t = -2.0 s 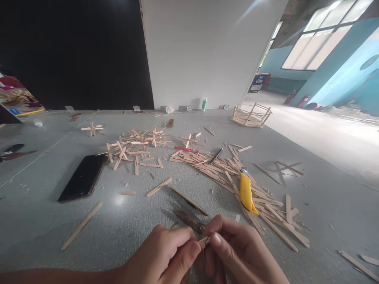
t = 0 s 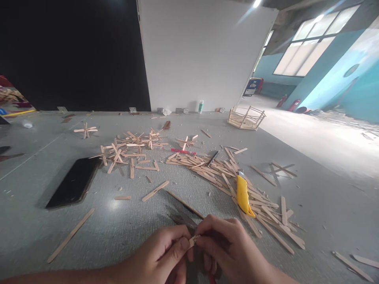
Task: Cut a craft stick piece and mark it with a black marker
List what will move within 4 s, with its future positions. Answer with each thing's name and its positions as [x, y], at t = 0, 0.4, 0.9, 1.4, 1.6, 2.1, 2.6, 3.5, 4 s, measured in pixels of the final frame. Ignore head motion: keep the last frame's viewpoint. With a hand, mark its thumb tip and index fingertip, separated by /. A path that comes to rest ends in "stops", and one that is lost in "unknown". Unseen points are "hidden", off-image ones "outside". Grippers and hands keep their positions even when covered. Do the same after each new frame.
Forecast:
notched craft stick piece: [191, 242] [184, 223] [155, 200] [175, 211] [179, 217] [190, 241] [191, 242] [192, 241] [184, 216]
notched craft stick piece: [196, 238] [186, 240] [174, 243] [195, 229] [203, 224] [201, 226] [201, 229] [201, 228] hidden
left hand: [195, 234]/[190, 262] [187, 219]/[185, 249] [163, 201]/[164, 210] [179, 212]/[180, 229] [185, 218]/[183, 234] [194, 236]/[185, 260] [194, 240]/[187, 262] [195, 242]/[195, 256] [183, 224]/[183, 238]
right hand: [193, 237]/[196, 247] [205, 228]/[207, 242] [193, 246]/[179, 236] [194, 262]/[175, 251] [203, 219]/[201, 220] [199, 217]/[202, 220] [203, 223]/[201, 224] [195, 228]/[200, 227] [194, 235]/[196, 234]

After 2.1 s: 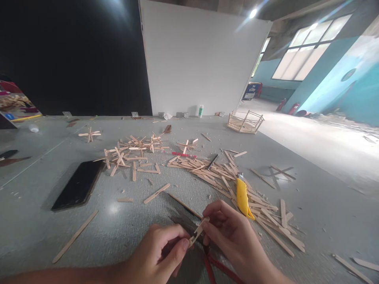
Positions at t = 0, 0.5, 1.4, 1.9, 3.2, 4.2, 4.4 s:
notched craft stick piece: [191, 241] [192, 243] [192, 242] [185, 218] [181, 218] [183, 228] [183, 228]
left hand: [194, 236]/[186, 261] [195, 240]/[188, 262] [196, 243]/[196, 258] [184, 225]/[184, 239] [186, 221]/[188, 212] [191, 225]/[193, 228] [191, 225]/[194, 227]
right hand: [199, 219]/[203, 221] [204, 224]/[201, 225] [196, 229]/[201, 229] [194, 236]/[196, 235] [186, 229]/[190, 250] [201, 218]/[198, 228] [201, 217]/[196, 228]

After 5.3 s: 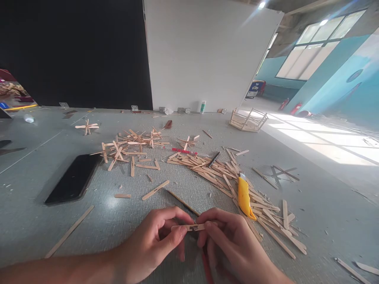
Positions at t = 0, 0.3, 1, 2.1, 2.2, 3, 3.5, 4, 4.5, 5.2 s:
notched craft stick piece: [182, 228] [181, 229] [181, 228] [181, 227] [181, 227] [181, 228] [181, 228] [185, 236] [189, 234] [198, 241]
notched craft stick piece: [203, 227] [204, 226] [203, 226] [203, 226] [203, 227] [204, 229] [204, 230] [204, 231] [204, 231] [191, 269]
left hand: [190, 225]/[192, 226] [192, 227]/[193, 228] [193, 227]/[193, 227] [191, 225]/[193, 227] [191, 224]/[194, 228] [191, 224]/[193, 231] [191, 222]/[191, 233] [191, 221]/[189, 241] [194, 233]/[190, 240] [191, 245]/[189, 253]
right hand: [200, 219]/[194, 229] [201, 218]/[195, 228] [199, 218]/[194, 230] [198, 219]/[193, 228] [197, 220]/[193, 229] [195, 223]/[194, 233] [194, 226]/[194, 236] [195, 228]/[194, 240] [193, 232]/[192, 237] [205, 214]/[193, 211]

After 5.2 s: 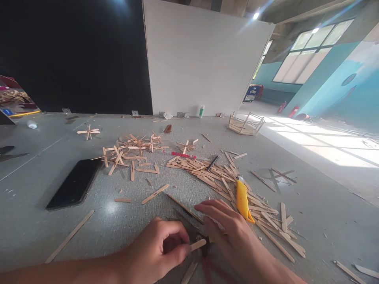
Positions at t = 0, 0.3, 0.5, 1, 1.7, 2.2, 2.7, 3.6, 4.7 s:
wooden craft stick: hidden hidden hidden hidden [228, 226] [197, 234] [198, 236] [190, 225] [190, 225]
metal tweezers: [185, 208] [184, 202] [197, 204] [205, 206] stops
pile of craft sticks: [221, 180] [221, 180] [221, 180] [221, 180] [221, 180] [219, 176] [223, 171] [227, 166] [235, 169]
left hand: [190, 248]/[188, 257] [189, 252]/[187, 259] [189, 251]/[186, 259] [190, 252]/[187, 260] [183, 245]/[189, 252] [179, 243]/[185, 255] [179, 248]/[185, 258] [186, 181]/[193, 168] [189, 183]/[195, 180]
right hand: [204, 217]/[192, 214] [203, 223]/[194, 225] [211, 205]/[207, 197] [218, 193]/[216, 191] [212, 216]/[207, 219] [215, 199]/[208, 189] [232, 183]/[230, 176] [228, 178]/[234, 176] [223, 180]/[219, 180]

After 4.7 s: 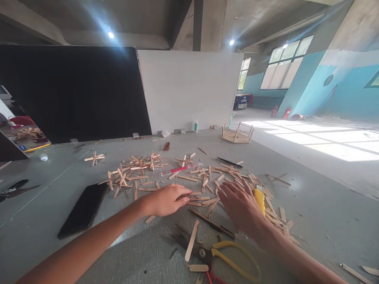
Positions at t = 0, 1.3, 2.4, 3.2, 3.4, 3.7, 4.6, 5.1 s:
plain craft stick: hidden hidden hidden [196, 198] [178, 203] [167, 201] hidden hidden
wooden craft stick: [192, 241] [192, 241] [192, 241] [192, 241] [192, 241] [187, 229] hidden hidden
yellow-handled snips: [227, 252] hidden hidden hidden hidden [239, 238] [243, 208] [243, 208]
pile of craft sticks: [228, 178] [236, 180] [234, 182] stops
left hand: [189, 198]/[195, 193] [178, 186]/[178, 179] unknown
right hand: [221, 191]/[218, 191] [216, 198]/[209, 200] [211, 218]/[199, 204] [215, 198]/[214, 204] [202, 238]/[196, 229] [203, 249]/[185, 220] [208, 223]/[214, 238] [214, 219]/[213, 224]

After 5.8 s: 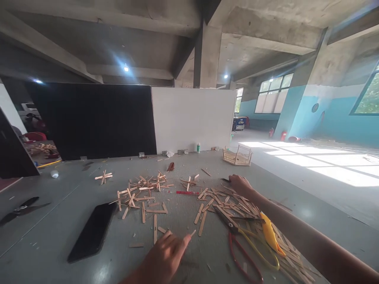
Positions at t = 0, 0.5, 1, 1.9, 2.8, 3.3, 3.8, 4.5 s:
plain craft stick: [192, 234] [192, 241] [192, 248] [202, 248] [206, 260] [206, 262] [201, 271] [201, 270]
black marker: [227, 181] [220, 202] [218, 232] [234, 247] [235, 245] [250, 253] [232, 260] [233, 255]
left hand: [180, 245]/[194, 237] [188, 256]/[197, 261] [195, 277]/[206, 254] [195, 281]/[210, 258] [194, 269]/[204, 270] [193, 267]/[198, 271] [195, 270]/[200, 276] [193, 267]/[198, 274]
right hand: [226, 183]/[228, 178] [221, 204]/[211, 197] [223, 229]/[214, 223] [221, 233]/[212, 222] [221, 232]/[213, 217] [218, 233]/[217, 234] [205, 270]/[214, 273] [204, 260]/[218, 271]

